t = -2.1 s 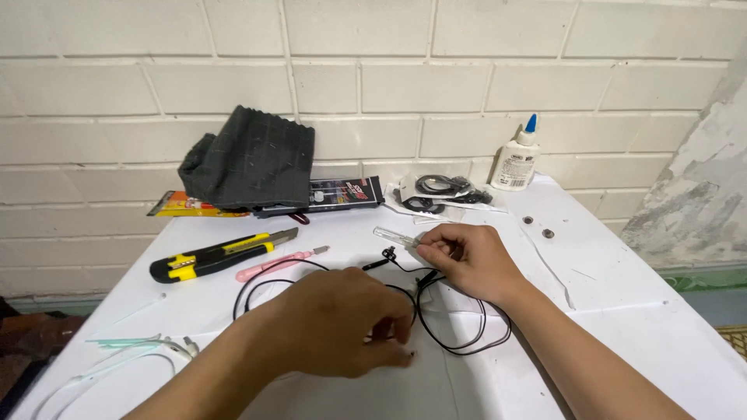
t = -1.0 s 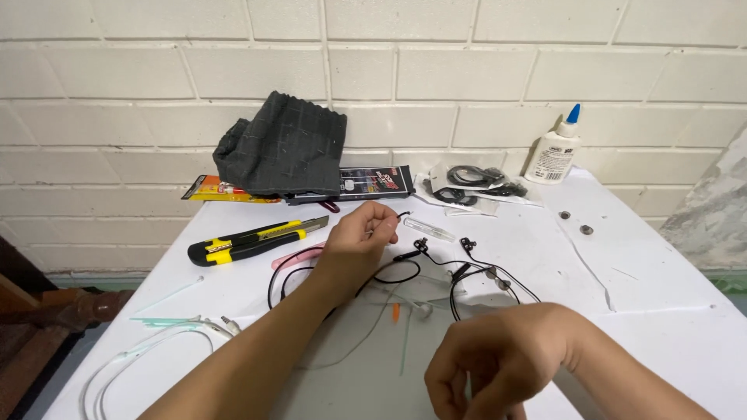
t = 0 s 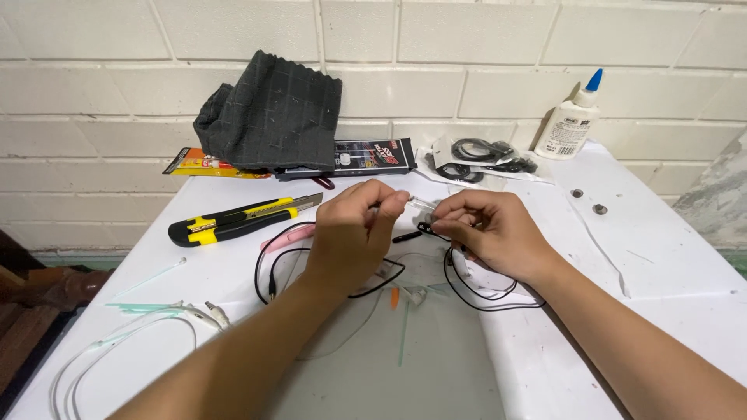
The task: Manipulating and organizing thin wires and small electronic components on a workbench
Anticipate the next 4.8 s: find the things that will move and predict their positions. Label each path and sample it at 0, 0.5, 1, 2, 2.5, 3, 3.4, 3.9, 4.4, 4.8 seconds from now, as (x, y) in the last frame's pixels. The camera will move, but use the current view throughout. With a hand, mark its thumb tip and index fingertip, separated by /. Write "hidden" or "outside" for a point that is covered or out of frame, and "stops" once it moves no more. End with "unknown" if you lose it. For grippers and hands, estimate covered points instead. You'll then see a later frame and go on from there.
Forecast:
black looped audio cable: (373, 286) (281, 255) (373, 321) (340, 311) stops
left hand: (400, 189)/(396, 212) (410, 252)/(430, 228) (444, 280)/(438, 279) (391, 196)/(385, 178) (402, 207)/(397, 201) (397, 214)/(410, 216) (396, 214)/(409, 217) (402, 213)/(398, 219) (398, 214)/(392, 218) (402, 220)/(395, 224)
right hand: (439, 226)/(434, 215) (451, 204)/(438, 205) (462, 193)/(446, 199) (444, 213)/(437, 208) (437, 226)/(428, 218) stops

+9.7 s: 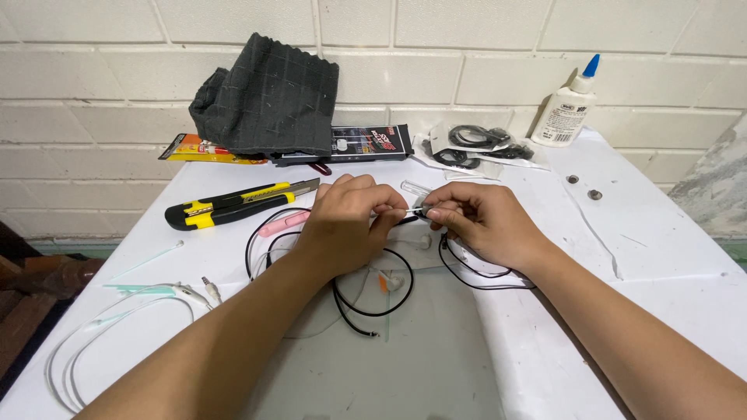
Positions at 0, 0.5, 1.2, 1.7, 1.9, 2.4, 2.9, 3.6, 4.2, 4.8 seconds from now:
left hand: (400, 210)/(395, 217) (402, 214)/(398, 221) (410, 218)/(407, 221) (399, 210)/(402, 212) (395, 208)/(398, 208) (398, 193)/(400, 198) (400, 204)/(404, 205) stops
right hand: (431, 214)/(424, 209) (432, 219)/(422, 207) (424, 222)/(416, 204) (434, 218)/(431, 204) (435, 214)/(435, 200) (440, 207)/(440, 187) (437, 212)/(433, 196) (437, 213)/(432, 190) (441, 212)/(430, 195) (439, 213)/(427, 196)

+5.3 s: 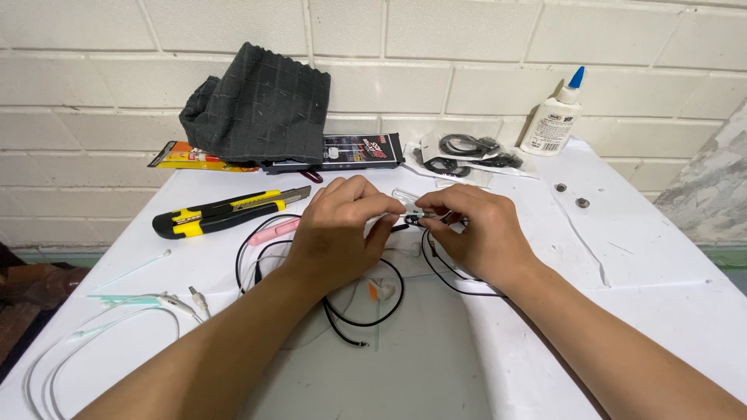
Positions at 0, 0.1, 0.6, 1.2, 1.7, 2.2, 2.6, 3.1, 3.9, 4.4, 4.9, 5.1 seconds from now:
thin mint-green cleaning swab: (409, 215) (409, 216) (411, 217) (406, 210) (403, 204) (402, 204) (403, 207) (406, 204) (406, 199) stops
left hand: (388, 212)/(396, 215) (389, 212)/(397, 217) (391, 214)/(396, 219) (392, 208)/(394, 212) (390, 200)/(388, 205) (389, 200)/(387, 206) (391, 199)/(388, 208) (397, 194)/(388, 211) (393, 193)/(384, 205) (390, 190)/(381, 199) stops
right hand: (430, 221)/(420, 205) (427, 224)/(416, 207) (425, 225)/(414, 209) (428, 215)/(423, 204) (426, 216)/(435, 204) (426, 210)/(422, 196) (424, 209)/(420, 203) (423, 203)/(421, 201) (430, 195)/(429, 196) (433, 194)/(433, 196) stops

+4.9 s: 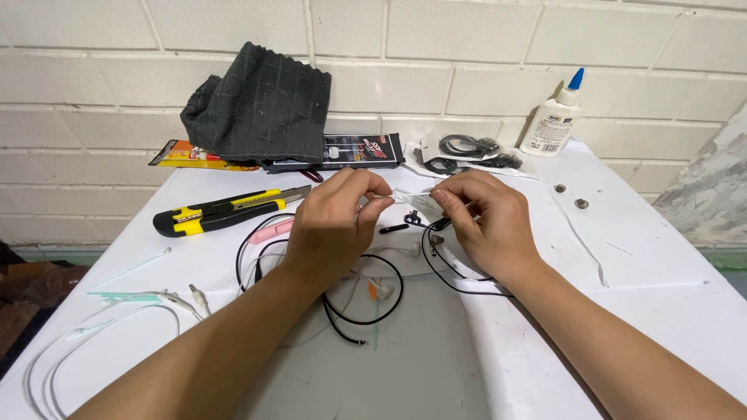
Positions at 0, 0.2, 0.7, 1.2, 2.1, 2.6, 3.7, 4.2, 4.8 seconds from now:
left hand: (390, 194)/(383, 193) (388, 194)/(381, 197) (389, 188)/(380, 205) (394, 196)/(386, 191) (389, 189)/(380, 201) (392, 193)/(384, 196) (393, 194)/(387, 199) (397, 198)/(393, 196) (403, 202)/(395, 200)
right hand: (437, 190)/(434, 194) (436, 191)/(433, 195) (438, 189)/(433, 186) (439, 190)/(435, 188) (439, 194)/(429, 196) (438, 189)/(428, 198) (439, 192)/(426, 202) (437, 195)/(423, 206) (435, 195)/(422, 207)

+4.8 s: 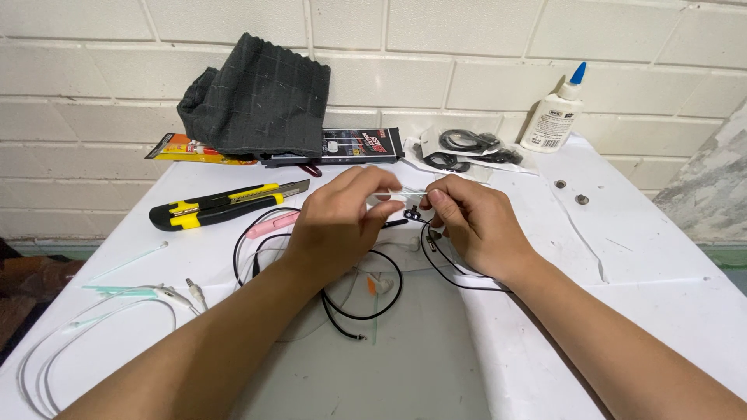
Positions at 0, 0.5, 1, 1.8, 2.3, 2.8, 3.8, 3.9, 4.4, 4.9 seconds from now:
thin mint-green cleaning swab: (402, 192) (400, 194) (408, 197) (407, 196) (408, 198) stops
left hand: (402, 195)/(394, 193) (399, 192)/(392, 193) (394, 188)/(384, 199) (394, 189)/(387, 200) (394, 191)/(389, 200) (397, 197)/(395, 202) (397, 204)/(394, 210) stops
right hand: (435, 188)/(421, 201) (433, 190)/(422, 203) (431, 193)/(421, 205) (438, 202)/(428, 207) (441, 234)/(433, 226) (440, 219)/(440, 196) (439, 210)/(434, 201) stops

